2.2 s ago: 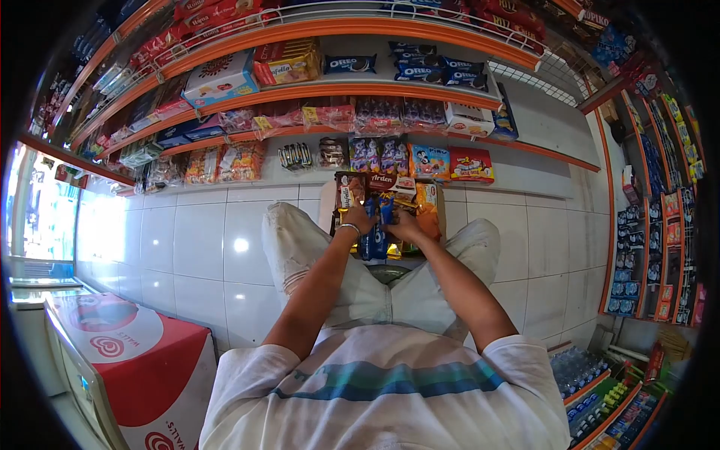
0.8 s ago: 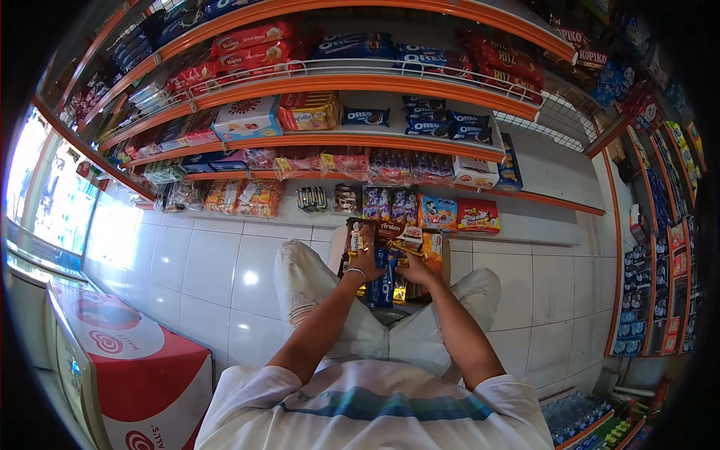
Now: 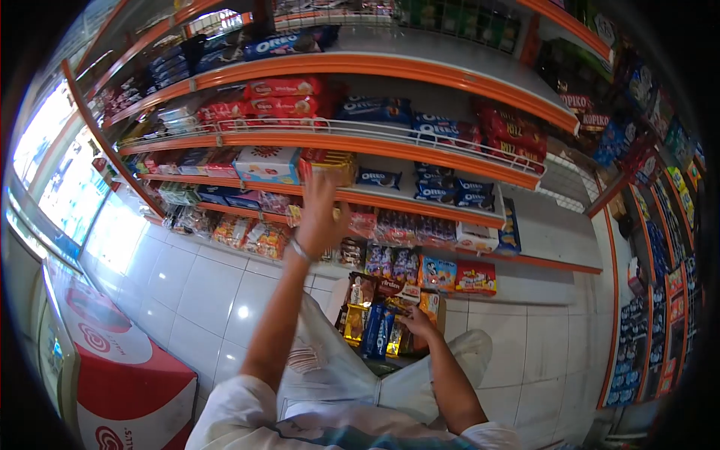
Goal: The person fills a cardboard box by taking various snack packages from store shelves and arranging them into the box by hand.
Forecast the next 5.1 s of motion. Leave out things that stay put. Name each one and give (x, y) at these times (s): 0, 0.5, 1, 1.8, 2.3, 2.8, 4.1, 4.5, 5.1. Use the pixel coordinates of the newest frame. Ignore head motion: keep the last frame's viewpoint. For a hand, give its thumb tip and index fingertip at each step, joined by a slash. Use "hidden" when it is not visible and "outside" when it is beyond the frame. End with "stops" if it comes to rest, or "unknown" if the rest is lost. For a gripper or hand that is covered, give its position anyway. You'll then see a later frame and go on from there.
long blue and brown Oreo pack: (290, 44) (301, 36) (303, 34) (308, 36) (380, 303) (354, 308) (361, 323) stops
long blue Oreo pack: hidden (301, 48) (300, 47) (309, 52) (391, 312) (409, 321) (400, 334) stops
left hand: (341, 203)/(345, 178) (280, 58)/(296, 29) (277, 64)/(302, 28) (308, 63)/(329, 22) (394, 298)/(396, 286) (369, 300)/(356, 293) (370, 320)/(353, 299) stops
right hand: (399, 318)/(407, 307) (404, 315)/(410, 308) (404, 316)/(410, 309) (405, 315)/(411, 308) (417, 289)/(405, 281) (406, 311)/(414, 310) (398, 328)/(405, 317) (407, 323)/(422, 311) (410, 328)/(416, 324)

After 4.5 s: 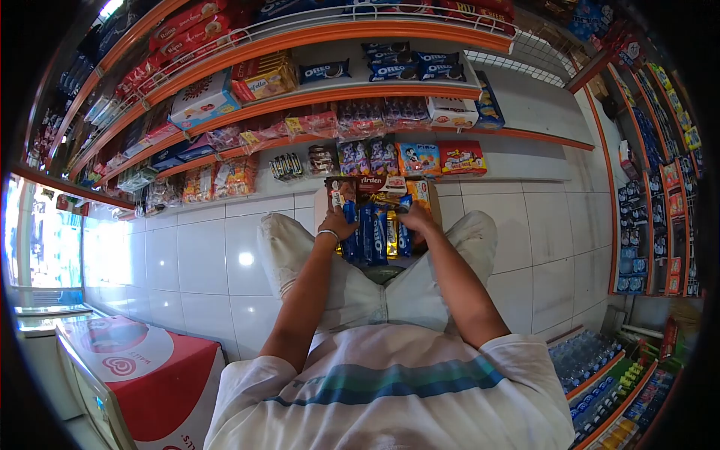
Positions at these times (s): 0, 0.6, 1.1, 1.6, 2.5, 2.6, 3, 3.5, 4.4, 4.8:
long blue and pink Oreo pack: outside outside outside outside outside outside (408, 24) (373, 225) (346, 216) (349, 219)
long blue Oreo pack: (382, 7) (382, 7) (382, 7) hidden hidden hidden (419, 36) (384, 223) (396, 234) (399, 234)
left hand: (358, 225)/(335, 208) (359, 223)/(336, 206) (381, 149)/(369, 122) outside (405, 3)/outside outside (408, 54)/(455, 17) (378, 207)/(380, 203) (353, 191)/(352, 193) (357, 194)/(353, 193)
right hand: (398, 218)/(412, 202) (404, 223)/(409, 217) (397, 212)/(407, 199) (392, 201)/(398, 189) (399, 192)/(402, 184) (396, 191)/(400, 185) (402, 197)/(406, 185) (384, 200)/(375, 203) (391, 231)/(399, 222) (395, 223)/(406, 218)

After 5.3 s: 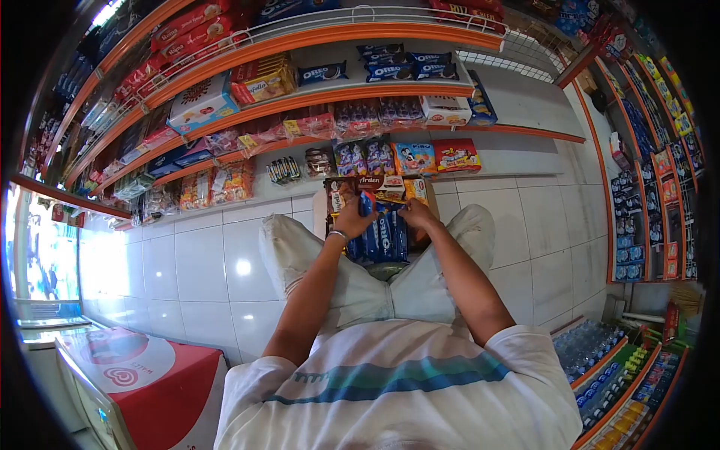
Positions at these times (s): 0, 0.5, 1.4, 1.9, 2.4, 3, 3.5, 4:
long blue Oreo pack: (295, 6) (295, 6) outside outside outside (369, 214) (346, 209) (363, 228)
long blue Oreo pack: hidden hidden (315, 4) (316, 3) (344, 4) (390, 221) (406, 215) (396, 229)
left hand: (375, 211)/(358, 198) (387, 229)/(370, 200) outside (308, 3)/outside (331, 14)/outside (378, 216)/(382, 205) (353, 197)/(348, 194) (372, 220)/(349, 210)
right hand: (398, 211)/(408, 204) (399, 213)/(409, 204) (399, 199)/(406, 197) (407, 193)/(414, 189) (403, 197)/(411, 194) (384, 216)/(379, 194) (399, 204)/(404, 201) (390, 227)/(395, 214)

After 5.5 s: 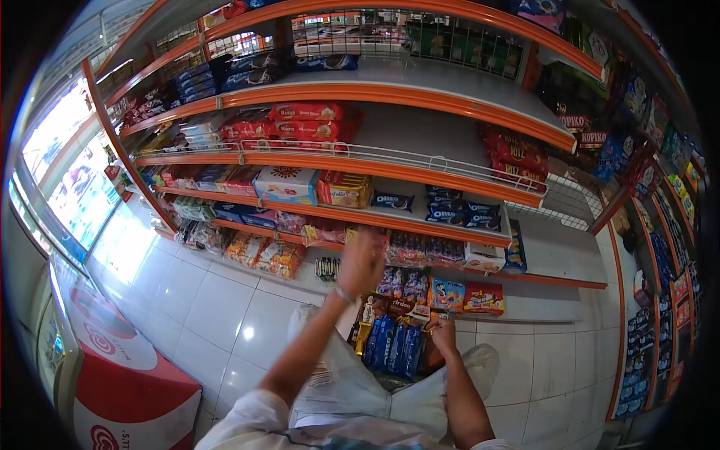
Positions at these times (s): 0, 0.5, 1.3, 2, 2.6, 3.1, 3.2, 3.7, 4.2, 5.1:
long blue Oreo pack: (326, 63) (333, 61) (362, 217) (384, 337) (395, 346) stops
short dark blue Oreo pack: (391, 201) (391, 201) (391, 201) (391, 201) (391, 201) (391, 201) (391, 201) (391, 201) (399, 197) (441, 302)
left hand: (377, 254)/(374, 238) (332, 71)/(348, 50) (365, 212)/(360, 200) (394, 316)/(385, 306) (407, 342)/(407, 320) (406, 345)/(408, 327) (405, 344)/(407, 327) (400, 317)/(402, 297) (400, 211)/(410, 192) (441, 289)/(440, 280)
right hand: (436, 325)/(429, 325) (441, 324)/(437, 322) (435, 326)/(432, 328) (428, 339)/(425, 336) (429, 338)/(425, 336) (424, 336)/(423, 331) (421, 332)/(421, 328) (433, 319)/(435, 316) (427, 321)/(431, 316) (455, 287)/(448, 281)

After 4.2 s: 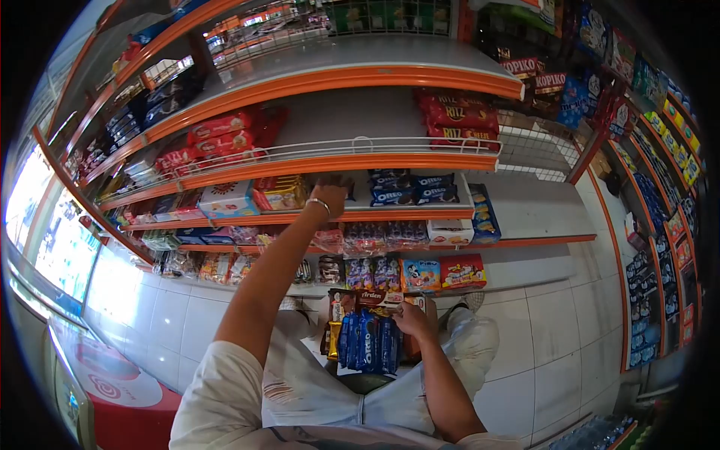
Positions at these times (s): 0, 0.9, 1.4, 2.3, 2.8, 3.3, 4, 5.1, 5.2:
short dark blue Oreo pack: (338, 188) (398, 293) (413, 295) (401, 321) (379, 339) stops
short dark blue Oreo pack: (393, 197) (393, 197) (400, 192) (324, 307) (343, 311) (341, 309) (342, 313) (331, 338) (331, 340)
short blue Oreo pack: (390, 184) (390, 184) (403, 181) (332, 304) (350, 307) (349, 305) (359, 312) (399, 292) (398, 293)
left hand: (340, 203)/(347, 181) (395, 280)/(393, 270) (407, 209)/(405, 175) (336, 305)/(330, 291) (349, 307)/(349, 301) (350, 308)/(352, 302) (348, 308)/(354, 307) (337, 327)/(328, 324) (340, 328)/(332, 327)
right hand: (394, 312)/(399, 306) (408, 277)/(403, 269) (420, 272)/(424, 274) (393, 305)/(405, 297) (372, 329)/(386, 328) (381, 321)/(389, 328) (355, 320)/(361, 306) (400, 293)/(404, 293) (398, 294)/(403, 290)

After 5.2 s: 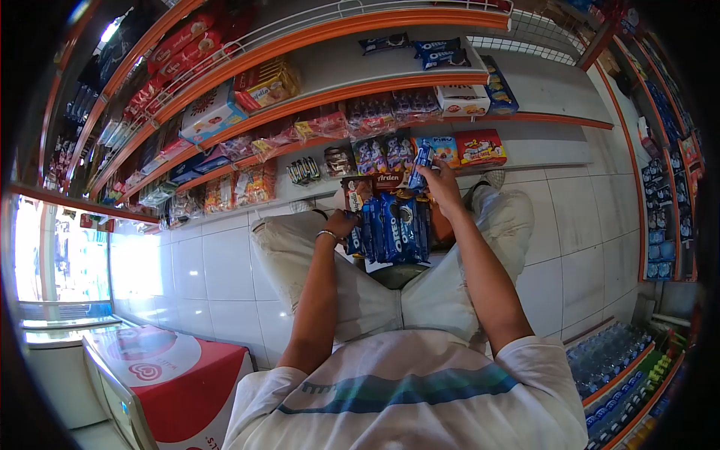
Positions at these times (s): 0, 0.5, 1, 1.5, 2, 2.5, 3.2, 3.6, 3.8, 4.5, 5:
short blue Oreo pack: (420, 168) (416, 169) (416, 167) (426, 164) (405, 171) (353, 191) (360, 186) stops
left hand: (361, 219)/(352, 221) (360, 218)/(343, 214) (356, 217)/(338, 206) (367, 192)/(367, 185) (364, 167)/(363, 161) (348, 183)/(335, 173) (354, 198)/(356, 175) (349, 200)/(358, 177) (348, 199)/(359, 178) (357, 206)/(363, 176) (381, 137)/(386, 123)
right hand: (421, 167)/(425, 163) (416, 167)/(420, 163) (417, 168)/(423, 165) (425, 167)/(427, 165) (403, 177)/(412, 165) (407, 173)/(411, 172) (409, 179)/(410, 176) (408, 180)/(408, 176) (408, 181)/(408, 178) (406, 182)/(408, 179) (402, 182)/(405, 178)

